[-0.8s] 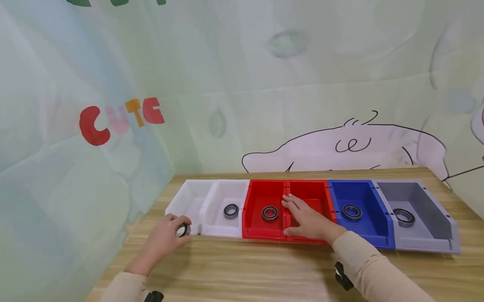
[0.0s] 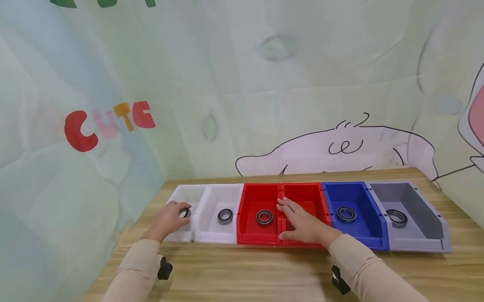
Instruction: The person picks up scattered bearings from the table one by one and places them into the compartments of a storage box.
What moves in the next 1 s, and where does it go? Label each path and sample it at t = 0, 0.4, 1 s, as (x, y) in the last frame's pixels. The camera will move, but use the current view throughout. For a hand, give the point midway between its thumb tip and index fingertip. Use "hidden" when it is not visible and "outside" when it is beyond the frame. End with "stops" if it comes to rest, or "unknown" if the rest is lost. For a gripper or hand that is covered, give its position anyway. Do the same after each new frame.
left hand: (182, 212) (190, 214) (191, 209)

